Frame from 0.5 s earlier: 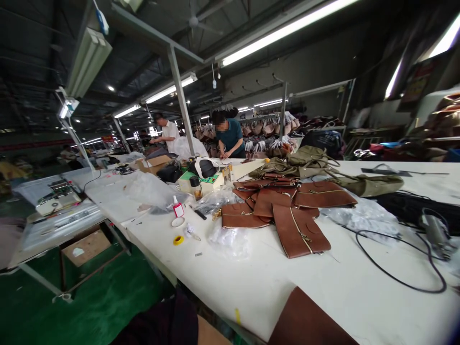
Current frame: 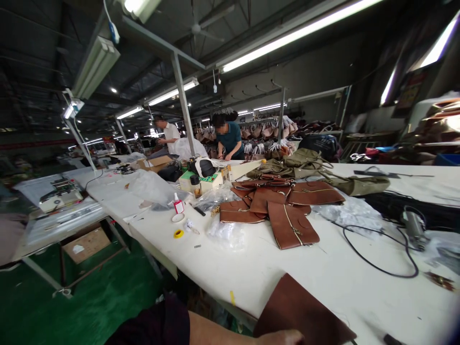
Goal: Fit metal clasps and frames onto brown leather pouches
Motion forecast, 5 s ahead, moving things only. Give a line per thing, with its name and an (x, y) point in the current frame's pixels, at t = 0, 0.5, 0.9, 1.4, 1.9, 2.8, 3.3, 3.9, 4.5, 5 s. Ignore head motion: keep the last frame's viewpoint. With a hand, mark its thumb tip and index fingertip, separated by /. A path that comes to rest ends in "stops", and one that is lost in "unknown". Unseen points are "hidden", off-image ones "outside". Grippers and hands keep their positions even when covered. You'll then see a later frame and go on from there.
brown leather pouch: hidden (306, 337) (299, 334) (294, 336) (295, 337) (296, 331) (297, 329) (296, 329) (292, 324) (291, 323)
tape-wrapped hand tool: (392, 340) (392, 340) (392, 340) (392, 340) (392, 340) (392, 340) (392, 340) outside outside outside

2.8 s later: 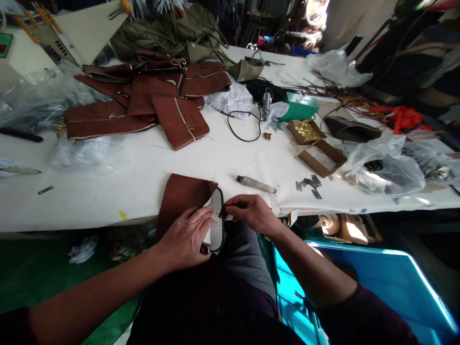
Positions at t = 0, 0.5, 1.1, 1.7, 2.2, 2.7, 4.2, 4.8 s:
brown leather pouch: (187, 203) (188, 201) (187, 202) (184, 201) (183, 201) (182, 202) (256, 256) (240, 236)
tape-wrapped hand tool: (257, 184) (257, 184) (248, 180) (225, 196) (220, 206) (237, 205) (238, 218) (214, 207)
small metal backing plate: (224, 213) (213, 215) (217, 218) hidden hidden (214, 218) hidden hidden
left hand: (211, 246)/(216, 221) (211, 247)/(218, 220) (210, 246)/(218, 221) (210, 244)/(218, 221) (210, 243)/(220, 218) (211, 243)/(217, 219) (223, 262)/(217, 245) (229, 234)/(216, 238)
right hand: (229, 208)/(227, 208) (220, 214)/(216, 214) (242, 184)/(245, 176) (220, 172)/(226, 188) (208, 195)/(217, 206) (222, 190)/(228, 206) (248, 238)/(248, 232) (219, 218)/(219, 206)

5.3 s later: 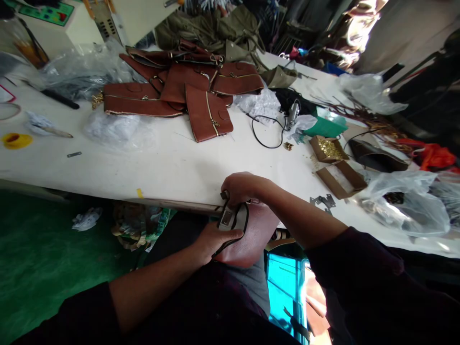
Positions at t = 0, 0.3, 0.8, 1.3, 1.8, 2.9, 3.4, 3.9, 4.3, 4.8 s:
brown leather pouch: (248, 236) (248, 238) (247, 241) (245, 238) (245, 241) (256, 229) (238, 227) (219, 224) stops
tape-wrapped hand tool: (226, 199) (237, 176) (246, 195) (249, 195) (247, 199) (227, 206) (272, 178) stops
small metal backing plate: (226, 218) (229, 218) (229, 216) hidden hidden hidden hidden (234, 208) (234, 204) (233, 203)
strip of tape: hidden hidden hidden hidden hidden hidden hidden (311, 236) (309, 234) (300, 226)
left hand: (247, 233)/(239, 228) (249, 229)/(241, 224) (239, 216)/(238, 225) (238, 214)/(237, 224) (243, 215)/(238, 226) (241, 226)/(235, 231) unknown
right hand: (231, 208)/(229, 201) (217, 184)/(229, 187) (247, 176)/(246, 189) (264, 167)/(257, 184) (244, 182)/(247, 198) (236, 200)/(241, 216) (321, 209)/(317, 209) (315, 238)/(303, 240) (311, 237)/(302, 241) (303, 231)/(297, 238)

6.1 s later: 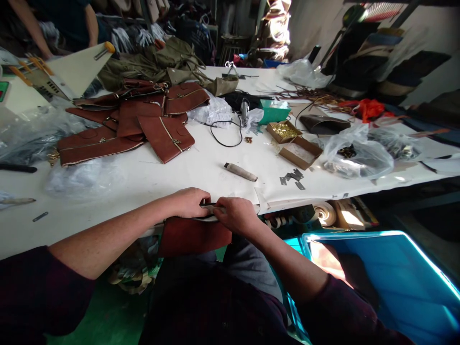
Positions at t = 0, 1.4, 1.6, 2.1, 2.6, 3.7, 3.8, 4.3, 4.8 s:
brown leather pouch: (195, 234) hidden (211, 243) (223, 249) (250, 252) hidden hidden hidden hidden
brown leather pouch: (166, 136) (166, 136) (166, 136) (166, 136) (166, 136) (166, 136) (166, 136) (172, 155) (194, 185)
right hand: (216, 209)/(217, 210) (279, 209)/(276, 221) (281, 210)/(276, 222) (296, 218)/(287, 219) (268, 276)/(271, 270) unknown

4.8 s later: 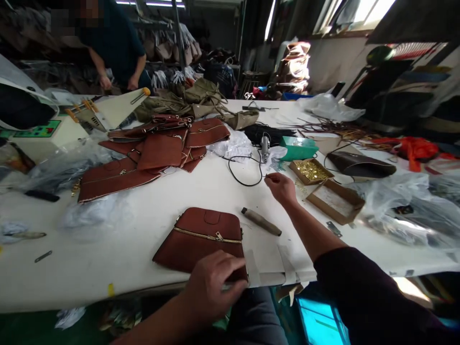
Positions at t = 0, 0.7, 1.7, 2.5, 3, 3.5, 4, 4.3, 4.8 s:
gold metal clasp: (267, 176) (201, 285) (200, 293) (199, 311) (202, 294) (215, 294) (211, 299) (220, 269) (216, 242)
left hand: (242, 280)/(245, 261) (195, 293)/(196, 282) (198, 294)/(194, 292) (190, 334)/(189, 329) (197, 306)/(200, 297) (208, 321)/(211, 279) (208, 317)/(215, 291) (204, 259)/(211, 237) (202, 227)/(201, 216)
right hand: (264, 180)/(264, 180) (210, 306)/(195, 301) outside/(207, 322) outside (210, 330)/(212, 325) (219, 318)/(221, 316) (214, 316)/(214, 316) (220, 277)/(223, 279) (219, 248)/(220, 251)

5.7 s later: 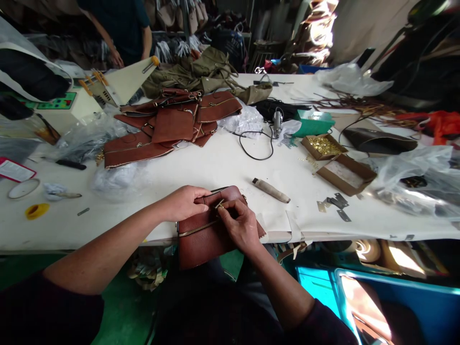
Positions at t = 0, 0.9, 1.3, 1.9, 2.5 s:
brown leather pouch: (212, 230) (209, 258) (210, 262) (217, 259) (212, 256)
gold metal clasp: (219, 205) (224, 224) (229, 234) (229, 229) (222, 240)
left hand: (209, 210)/(215, 206) (215, 236)/(222, 233) (216, 241)/(217, 238) (227, 240)/(228, 235) (215, 245)/(222, 237)
right hand: (220, 207)/(221, 211) (223, 227)/(228, 232) (229, 233)/(232, 241) (230, 228)/(234, 233) (235, 233)/(234, 216)

